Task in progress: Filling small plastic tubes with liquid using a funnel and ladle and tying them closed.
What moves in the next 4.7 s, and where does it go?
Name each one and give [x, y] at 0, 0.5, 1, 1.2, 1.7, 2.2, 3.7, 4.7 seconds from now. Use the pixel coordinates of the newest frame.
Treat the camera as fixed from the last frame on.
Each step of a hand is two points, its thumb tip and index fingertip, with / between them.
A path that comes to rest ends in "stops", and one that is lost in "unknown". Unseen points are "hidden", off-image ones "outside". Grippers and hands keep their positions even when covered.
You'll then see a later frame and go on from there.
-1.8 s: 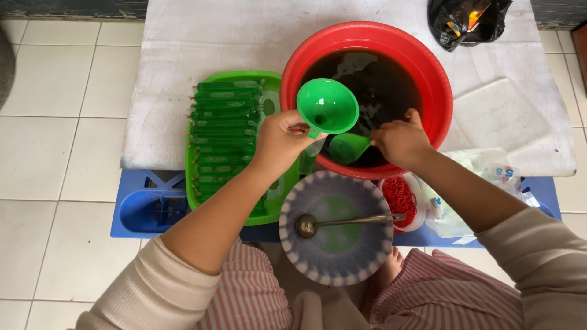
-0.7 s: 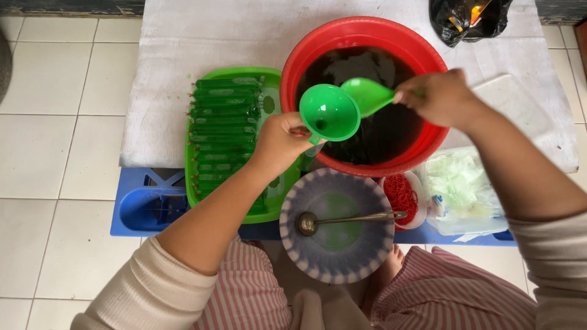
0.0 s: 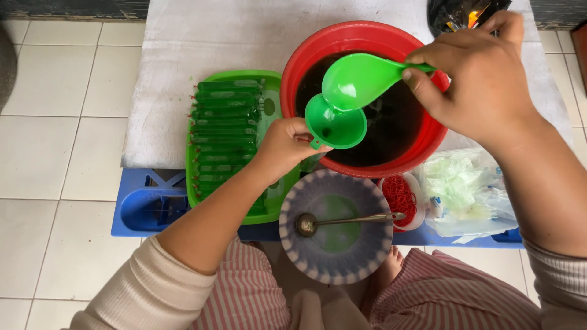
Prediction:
green plastic funnel: [335, 124] [343, 166] [336, 147] [309, 118] [311, 106] [325, 118] [331, 107] [333, 118]
green plastic ladle: [363, 80] [410, 183] [424, 286] [386, 146] [357, 140] [390, 65] [374, 96] [346, 90]
left hand: [333, 149]/[335, 135] [331, 178]/[313, 195] [322, 171]/[315, 171] [319, 142]/[318, 136] [318, 132]/[315, 118] [325, 148]/[327, 133] [329, 135]/[327, 120] [332, 138]/[333, 126]
right hand: [409, 68]/[410, 67] [484, 141]/[480, 159] [477, 244]/[491, 251] [425, 122]/[416, 131] [384, 138]/[387, 146] [444, 66]/[433, 81] [409, 98]/[405, 108] [409, 84]/[402, 88]

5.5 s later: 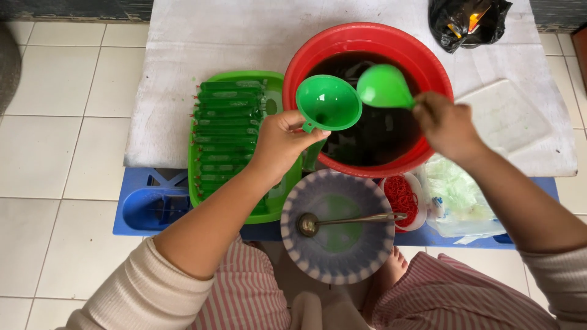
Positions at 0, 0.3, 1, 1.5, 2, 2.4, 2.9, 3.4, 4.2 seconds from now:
green plastic funnel: [328, 104] [328, 103] [352, 108] [355, 113] [368, 169] [329, 214] stops
green plastic ladle: [387, 89] [383, 143] [360, 207] [367, 209] stops
clear plastic tube of green liquid: [312, 155] [309, 154] [324, 162] [328, 159] [330, 163] [325, 157] [342, 150] [336, 150] [328, 162]
left hand: [329, 134]/[328, 118] [328, 130]/[321, 115] [342, 137]/[339, 128] [336, 143]/[335, 133] [342, 144]/[343, 133] [344, 139]/[343, 129] [353, 135]/[354, 128] [349, 133]/[348, 124] [347, 152]/[343, 138]
right hand: [418, 108]/[414, 105] [411, 161]/[412, 151] [383, 212]/[376, 201] [382, 158]/[401, 132] [395, 178]/[384, 171] [342, 185]/[339, 157] [336, 148]/[331, 166] [337, 149]/[326, 155] [336, 149]/[328, 138]

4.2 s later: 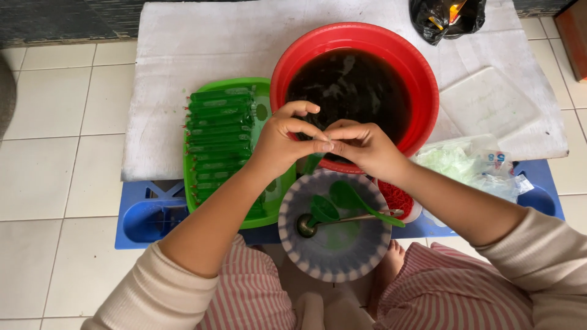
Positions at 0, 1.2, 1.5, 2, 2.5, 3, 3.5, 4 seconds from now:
clear plastic tube of green liquid: [314, 160] [318, 193] [344, 209] [328, 183] [326, 157] [334, 167] [346, 158] [407, 183]
left hand: [331, 149]/[326, 136] [325, 168]/[327, 171] [355, 190]/[361, 191] [329, 144]/[340, 144] [307, 133]/[310, 128] [317, 139]/[323, 140] [322, 135]/[331, 143] [408, 186]/[408, 208]
right hand: [321, 147]/[313, 136] [312, 159]/[305, 156] [364, 175]/[363, 192] [321, 198]/[303, 211] [321, 165]/[319, 150] [331, 151]/[314, 155] [345, 144]/[323, 151] [387, 193]/[395, 189]

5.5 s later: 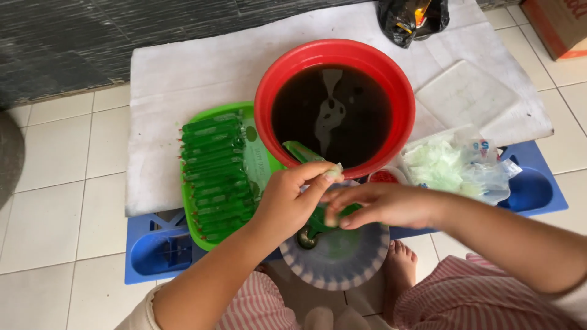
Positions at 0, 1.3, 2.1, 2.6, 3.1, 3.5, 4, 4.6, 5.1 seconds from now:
clear plastic tube of green liquid: [306, 155] [398, 271] [306, 198] [311, 270] [316, 265] [358, 146] [368, 193] [372, 214] [339, 113]
red rubber band: hidden [342, 180] [320, 196] [320, 201] [324, 200] hidden hidden hidden [301, 163]
left hand: [330, 174]/[340, 171] [314, 194]/[305, 209] [309, 189]/[305, 206] [305, 184]/[305, 200] [312, 188]/[313, 207] [301, 171]/[310, 185] [291, 166]/[292, 167] [305, 171]/[308, 174] [272, 145]/[276, 147]
right hand: [343, 225]/[330, 221] [358, 186]/[345, 175] [334, 208]/[331, 203] [337, 199]/[325, 196] [336, 202]/[329, 200] [351, 160]/[328, 201] [327, 199]/[319, 193] [331, 175]/[327, 193] [327, 165]/[305, 157]

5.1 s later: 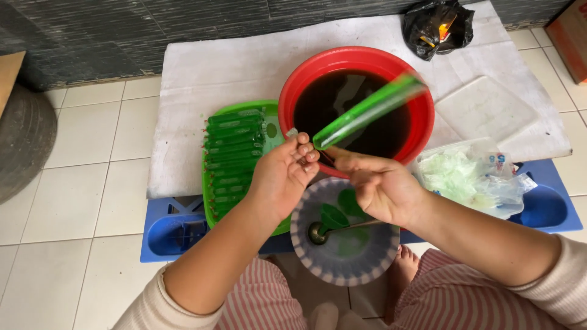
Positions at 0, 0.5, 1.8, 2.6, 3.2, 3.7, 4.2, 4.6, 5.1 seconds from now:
clear plastic tube of green liquid: [367, 112] [366, 201] [305, 195] [279, 159] [269, 154] [282, 169] [279, 161] [280, 163] [284, 171]
red rubber band: [326, 157] [350, 161] [311, 183] [284, 148] hidden hidden [282, 144] [285, 146] [295, 157]
left hand: [300, 137]/[304, 140] [339, 180]/[340, 192] [298, 173]/[300, 189] [270, 143]/[277, 155] [270, 143]/[283, 144] [287, 148]/[290, 142] [273, 143]/[274, 142] [282, 149]/[278, 146] [287, 157]/[286, 155]
right hand: [351, 161]/[330, 151] [380, 132]/[362, 152] [329, 181]/[327, 192] [298, 128]/[290, 142] [289, 151]/[272, 145] [299, 158]/[289, 155] [291, 149]/[285, 145] [294, 153]/[289, 149] [303, 161]/[300, 157]

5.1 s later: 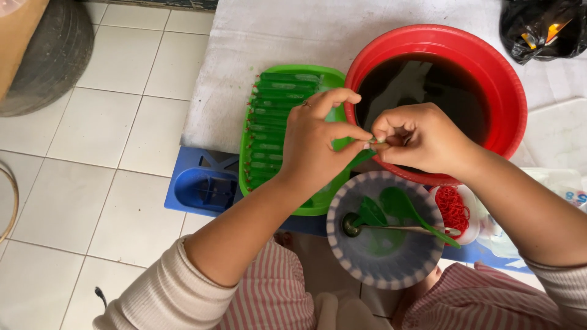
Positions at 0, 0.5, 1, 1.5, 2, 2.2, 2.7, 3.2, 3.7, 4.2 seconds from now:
clear plastic tube of green liquid: [363, 156] [356, 157] [360, 162] [350, 107] [268, 84] [272, 87] [282, 102] [281, 97] stops
red rubber band: [374, 142] [368, 144] [311, 112] [262, 86] [220, 62] [228, 87] [250, 99] [249, 97] hidden hidden
left hand: [366, 140]/[369, 139] [365, 146]/[366, 142] [376, 140]/[371, 140] [347, 116]/[345, 93] [259, 74]/[256, 72] [260, 76]/[256, 83] [259, 101]/[263, 107] [264, 99]/[267, 108] [295, 86]/[290, 86] [448, 195]/[452, 181]
right hand: [378, 148]/[379, 143] [373, 150]/[372, 146] [380, 135]/[378, 134] [346, 85]/[349, 99] [295, 98]/[292, 78] [300, 92]/[298, 82] [310, 109]/[305, 101] [314, 107]/[309, 99] [364, 104]/[355, 102] [501, 221]/[492, 213]

